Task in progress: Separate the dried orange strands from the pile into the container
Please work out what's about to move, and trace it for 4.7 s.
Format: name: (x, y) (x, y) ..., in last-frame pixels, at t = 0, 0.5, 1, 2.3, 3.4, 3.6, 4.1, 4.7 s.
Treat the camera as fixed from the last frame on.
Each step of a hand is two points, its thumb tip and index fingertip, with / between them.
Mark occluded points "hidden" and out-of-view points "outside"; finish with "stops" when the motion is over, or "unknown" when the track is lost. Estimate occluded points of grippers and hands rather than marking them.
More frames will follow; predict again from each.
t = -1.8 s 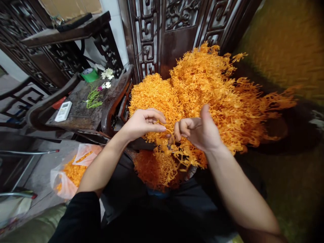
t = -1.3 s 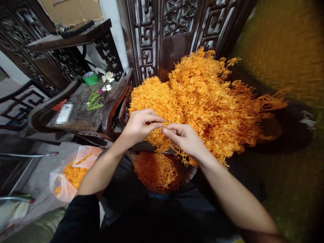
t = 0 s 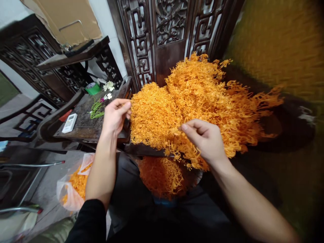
thin orange branched strand: (177, 130) (168, 128) hidden (183, 138) (187, 177) (170, 143) (172, 147) hidden
orange sprig with small florets: hidden hidden hidden hidden (161, 164) (162, 153) (143, 138) (154, 135)
left hand: (141, 108)/(138, 108) (164, 139)/(165, 136) (169, 137)/(168, 137) (154, 136)/(165, 121) (151, 164)/(161, 145) (156, 156)/(163, 138) (141, 128)/(146, 121) (148, 123)/(152, 116)
right hand: (178, 126)/(182, 134) (172, 127)/(170, 131) unknown

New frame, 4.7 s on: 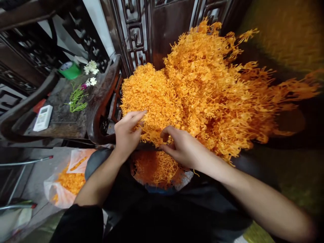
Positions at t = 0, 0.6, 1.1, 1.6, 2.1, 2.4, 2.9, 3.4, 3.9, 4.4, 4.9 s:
orange sprig with small florets: (152, 135) (159, 135) (158, 135) (158, 133) (161, 132) (157, 137) (158, 137) (161, 133) (166, 128) (165, 130) (161, 126)
left hand: (143, 120)/(148, 110) (166, 151)/(163, 121) (163, 145)/(162, 135) (159, 137)/(155, 128) (161, 139)/(163, 129) (157, 132)/(157, 129) (131, 109)/(131, 106) (138, 110)/(141, 100) (145, 89)/(144, 78) (172, 136)/(178, 120) (161, 131)/(159, 110)
right hand: (159, 145)/(160, 142) (166, 129)/(172, 137) (160, 136)/(169, 146) (159, 138)/(167, 142) (163, 132)/(168, 141) (156, 137)/(170, 146) (158, 145)/(168, 152) (163, 139)/(176, 148) (166, 135)/(184, 141) (164, 138)/(182, 146) (169, 123)/(178, 135)

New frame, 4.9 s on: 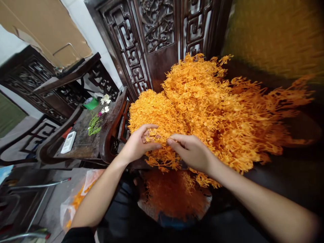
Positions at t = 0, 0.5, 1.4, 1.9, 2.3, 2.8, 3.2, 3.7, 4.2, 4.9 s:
orange sprig with small florets: (161, 143) (164, 140) (174, 140) (174, 138) (170, 140) (167, 146) (170, 144) (176, 149) (167, 144) (194, 140)
left hand: (161, 147)/(159, 129) (154, 138)/(152, 134) (163, 130)/(162, 124) (169, 150)/(172, 141) (159, 145)/(154, 129) (170, 151)/(165, 138) (161, 144)/(154, 145) (150, 126)/(152, 122) (157, 141)/(158, 140) (137, 112)/(139, 106)
right hand: (167, 140)/(178, 151) (171, 137)/(172, 148) (178, 132)/(186, 143) (175, 131)/(187, 144) (170, 133)/(178, 144) (166, 135)/(165, 144) (172, 132)/(175, 141) (171, 137)/(176, 144) (165, 145)/(176, 155) (193, 121)/(194, 129)

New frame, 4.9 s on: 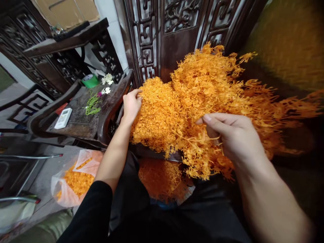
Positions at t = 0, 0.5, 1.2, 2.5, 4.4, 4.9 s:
orange sprig with small florets: (197, 134) (196, 131) (164, 136) (167, 145) (216, 169) outside
left hand: (140, 98)/(143, 92) (161, 106)/(164, 102) (160, 145)/(160, 128) (139, 130)/(137, 127) (146, 127)/(147, 132) (150, 96)/(148, 91)
right hand: (202, 115)/(199, 123) (203, 113)/(196, 123) (165, 131)/(167, 135) (158, 144)/(166, 154) (206, 172)/(216, 181) unknown

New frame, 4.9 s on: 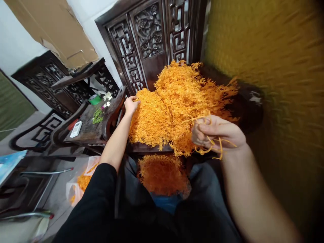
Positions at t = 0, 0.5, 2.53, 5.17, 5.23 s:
orange sprig with small florets: (208, 136) (187, 107) hidden hidden hidden
left hand: (139, 102)/(138, 99) (151, 108)/(148, 105) (133, 114)/(135, 109) (130, 159)/(135, 152) (129, 159)/(134, 152)
right hand: (197, 127)/(201, 139) (172, 108)/(171, 107) unknown

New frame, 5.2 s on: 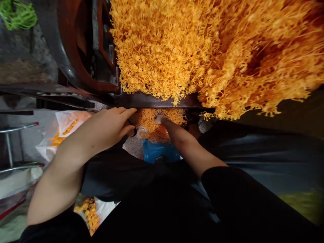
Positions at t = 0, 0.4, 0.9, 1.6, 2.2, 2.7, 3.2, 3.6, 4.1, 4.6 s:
tangled clump of orange strands: hidden hidden outside outside outside outside outside outside (276, 98) (275, 93)
left hand: (134, 125)/(138, 112) (144, 124)/(148, 111) (204, 116)/(203, 101) unknown
right hand: (154, 120)/(155, 116) (152, 126)/(154, 115) (293, 112)/(280, 84) outside (312, 86)/outside outside unknown

